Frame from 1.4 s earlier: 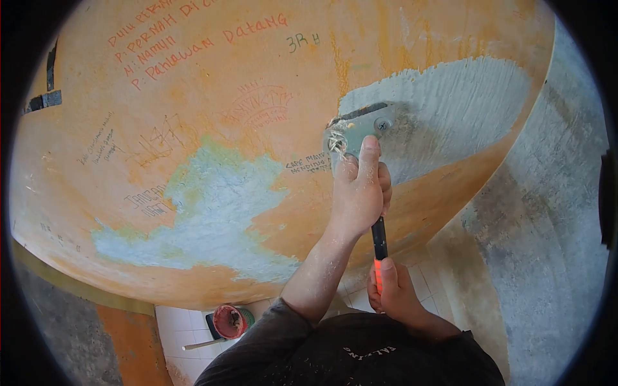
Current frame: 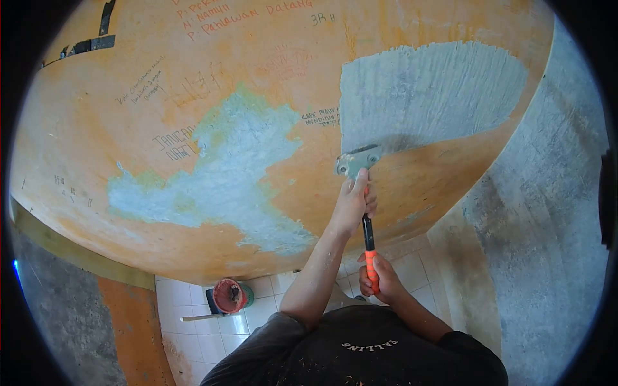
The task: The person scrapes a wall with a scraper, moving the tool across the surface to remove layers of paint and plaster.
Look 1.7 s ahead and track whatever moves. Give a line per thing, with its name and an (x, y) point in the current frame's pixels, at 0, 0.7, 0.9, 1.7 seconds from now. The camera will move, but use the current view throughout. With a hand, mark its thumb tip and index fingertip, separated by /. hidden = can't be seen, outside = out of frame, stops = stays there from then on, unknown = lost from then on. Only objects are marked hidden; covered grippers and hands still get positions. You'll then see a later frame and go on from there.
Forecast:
wall scraper with orange and black handle: (366, 210) (356, 222) (359, 218) (363, 210)
left hand: (364, 169)/(370, 180) (355, 188)/(357, 204) (351, 190)/(363, 195) (350, 181)/(364, 189)
right hand: (378, 255)/(360, 261) (363, 255)/(350, 265) (365, 255)/(353, 265) (379, 242)/(364, 253)

